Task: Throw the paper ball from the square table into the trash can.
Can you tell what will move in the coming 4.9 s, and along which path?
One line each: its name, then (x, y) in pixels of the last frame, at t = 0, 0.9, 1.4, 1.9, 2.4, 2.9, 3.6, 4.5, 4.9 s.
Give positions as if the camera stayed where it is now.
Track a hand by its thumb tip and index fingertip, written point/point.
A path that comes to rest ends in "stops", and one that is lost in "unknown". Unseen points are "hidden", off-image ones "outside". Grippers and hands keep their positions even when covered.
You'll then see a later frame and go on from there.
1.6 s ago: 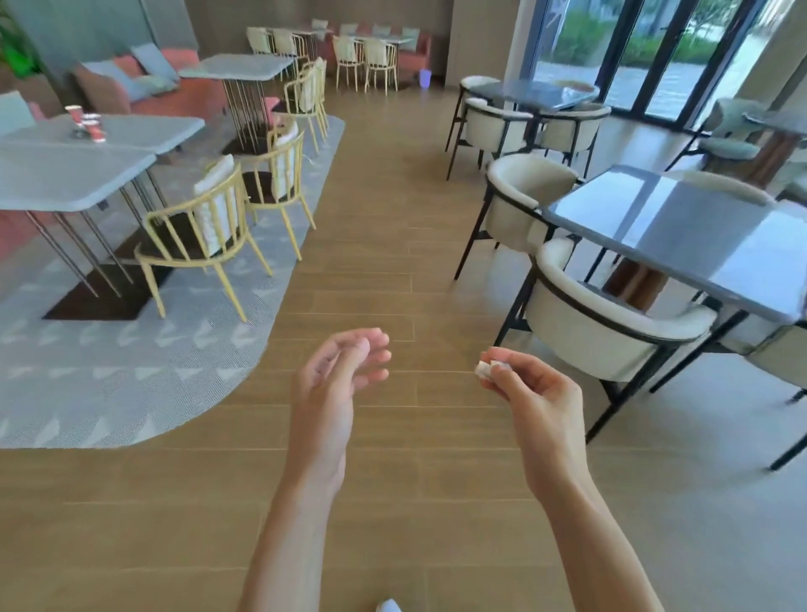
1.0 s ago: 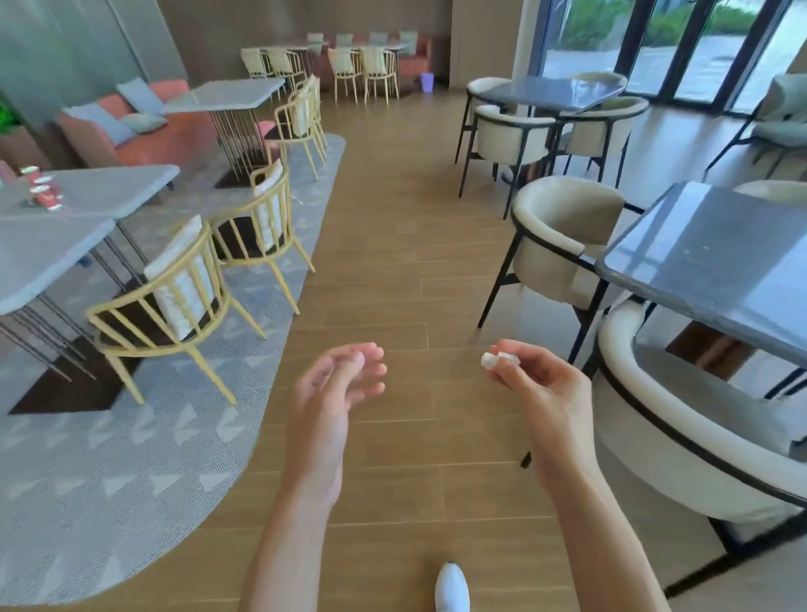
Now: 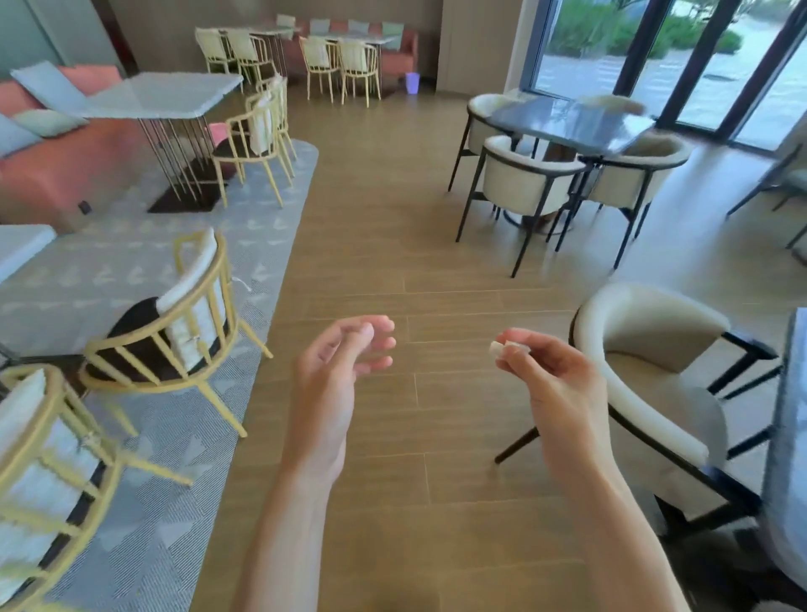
small white paper ball: (502, 350) (412, 132) (382, 79) (381, 63) (379, 52) (384, 35) (391, 25) (396, 20) (382, 12)
left hand: (362, 332)/(387, 331) (346, 125)/(355, 123) (338, 73)/(344, 74) (346, 60)/(352, 59) (351, 50)/(355, 50) (356, 29)/(359, 28) (368, 22)/(371, 21) (379, 14)/(382, 14) (367, 8)/(370, 5)
right hand: (506, 345)/(504, 336) (413, 131)/(412, 127) (384, 77)/(383, 75) (383, 61)/(383, 59) (379, 51)/(380, 49) (385, 34)/(385, 33) (391, 25)/(391, 24) (397, 19)/(396, 18) (382, 11)/(382, 10)

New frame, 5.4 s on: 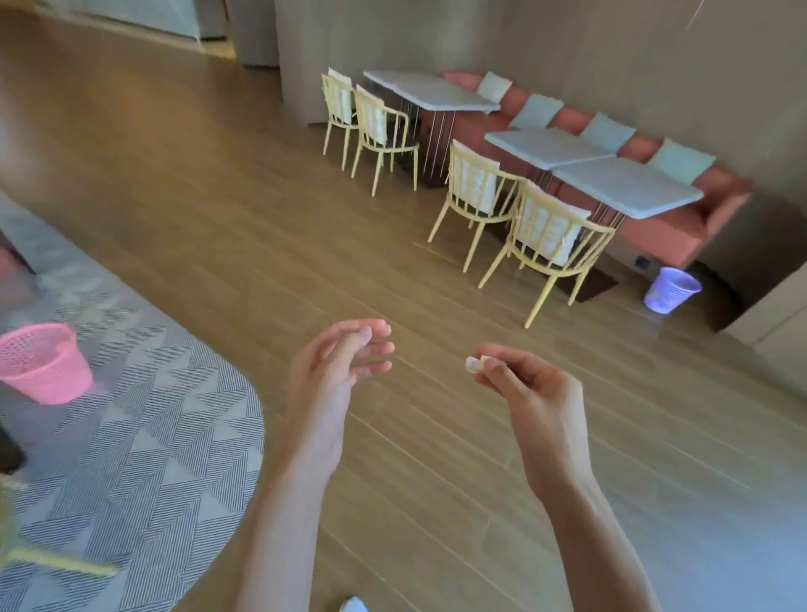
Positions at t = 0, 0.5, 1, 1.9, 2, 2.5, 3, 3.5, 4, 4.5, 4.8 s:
small white paper ball: (475, 365) (327, 203) (209, 120) (21, 103) (0, 102) outside (16, 283) hidden hidden hidden hidden
left hand: (361, 336)/(380, 331) (224, 203)/(238, 196) (128, 118)/(138, 114) outside outside outside (17, 282)/(13, 286) (11, 311)/(7, 315) outside outside outside
right hand: (484, 359)/(479, 349) (334, 203)/(325, 195) (213, 119)/(207, 112) (20, 99)/(16, 98) outside outside (21, 284)/(15, 283) (21, 301)/(16, 305) outside outside outside

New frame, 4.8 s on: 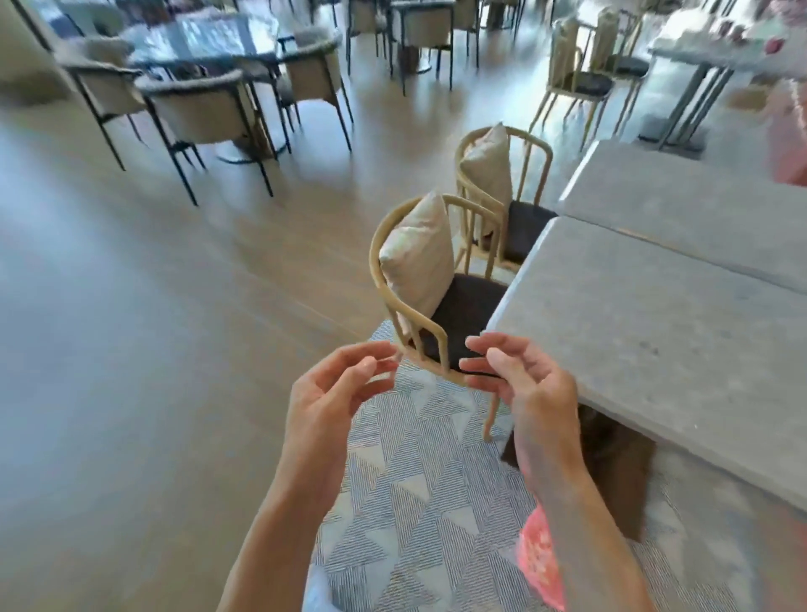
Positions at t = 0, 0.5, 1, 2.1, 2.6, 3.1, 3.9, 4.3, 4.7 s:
left hand: (372, 361)/(392, 349) (78, 249)/(97, 234) (114, 138)/(130, 130) outside outside outside outside outside outside
right hand: (491, 352)/(476, 344) (238, 239)/(227, 231) (251, 140)/(242, 132) outside outside outside outside outside outside

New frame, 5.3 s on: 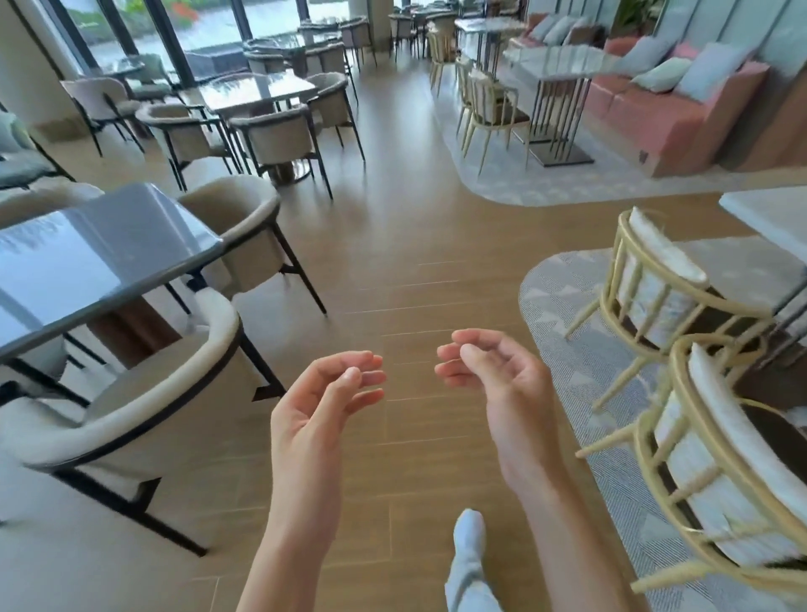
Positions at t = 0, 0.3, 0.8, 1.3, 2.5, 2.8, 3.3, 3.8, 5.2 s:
left hand: (354, 372)/(375, 366) (403, 187)/(417, 182) (420, 115)/(429, 112) (407, 54)/(414, 50) (386, 20)/(390, 18) (391, 17)/(395, 16) (403, 3)/(406, 1) (401, 6)/(403, 3) outside
right hand: (467, 351)/(453, 342) (490, 190)/(480, 182) (478, 127)/(470, 122) (450, 67)/(445, 61) (411, 24)/(410, 22) (417, 25)/(414, 22) (422, 9)/(420, 7) (418, 7)/(417, 6) outside

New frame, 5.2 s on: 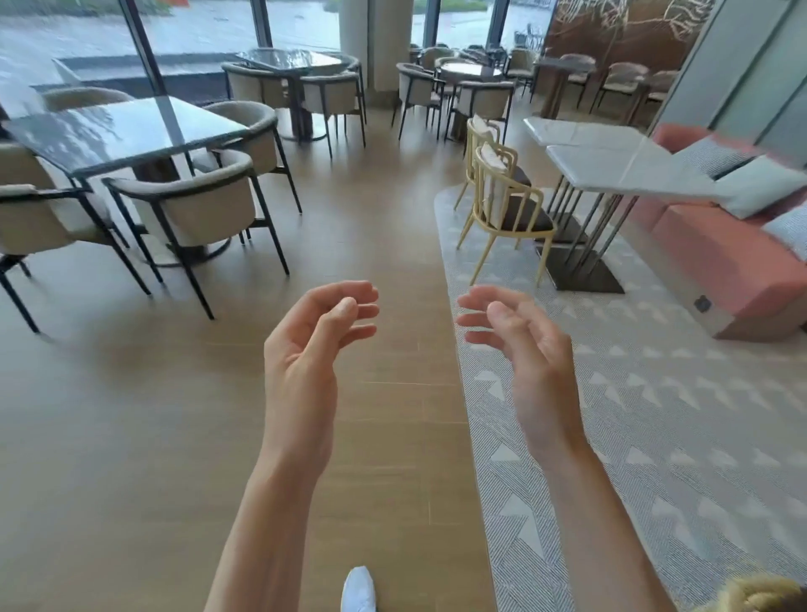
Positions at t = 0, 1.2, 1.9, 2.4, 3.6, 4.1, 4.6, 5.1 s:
left hand: (345, 307)/(372, 295) (392, 70)/(398, 68) (395, 42)/(398, 42) (412, 11)/(415, 11) (462, 9)/(465, 8) (490, 9)/(492, 8) (519, 7)/(521, 7) (553, 8)/(556, 8)
right hand: (493, 308)/(468, 298) (446, 84)/(441, 80) (431, 54)/(429, 53) (433, 20)/(430, 19) (474, 8)/(473, 8) (502, 11)/(501, 11) (529, 10)/(528, 8) (563, 8)/(563, 8)

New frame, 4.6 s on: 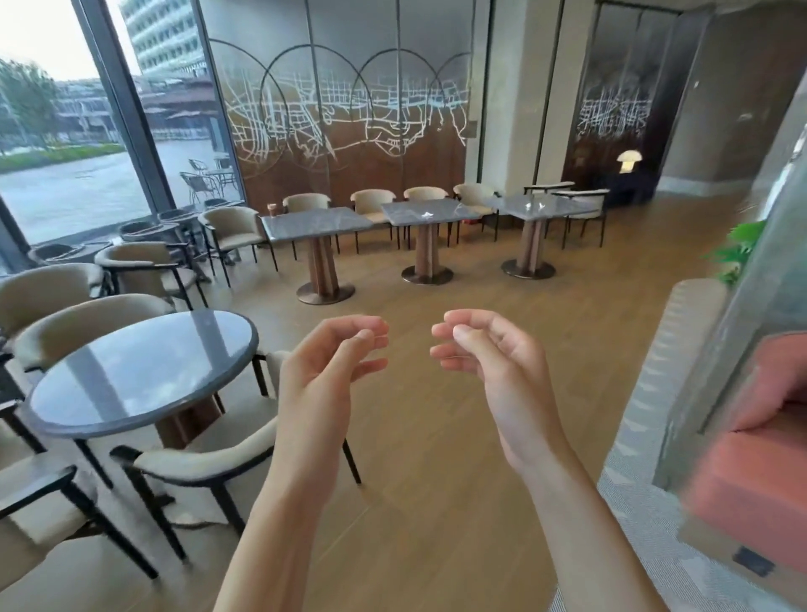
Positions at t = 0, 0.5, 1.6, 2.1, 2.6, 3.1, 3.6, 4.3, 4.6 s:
left hand: (361, 337)/(384, 331) (414, 211)/(424, 207) (408, 173)/(412, 173) (408, 169)/(412, 168) (415, 170)/(418, 170) (422, 172)/(425, 172) (426, 186)/(428, 186) (428, 209)/(428, 211) (428, 213)/(429, 214)
right hand: (460, 329)/(444, 321) (457, 205)/(449, 203) (430, 178)/(427, 175) (427, 171)/(424, 168) (426, 173)/(423, 171) (435, 172)/(433, 171) (438, 183)/(438, 182) (432, 204)/(431, 206) (431, 212)/(429, 214)

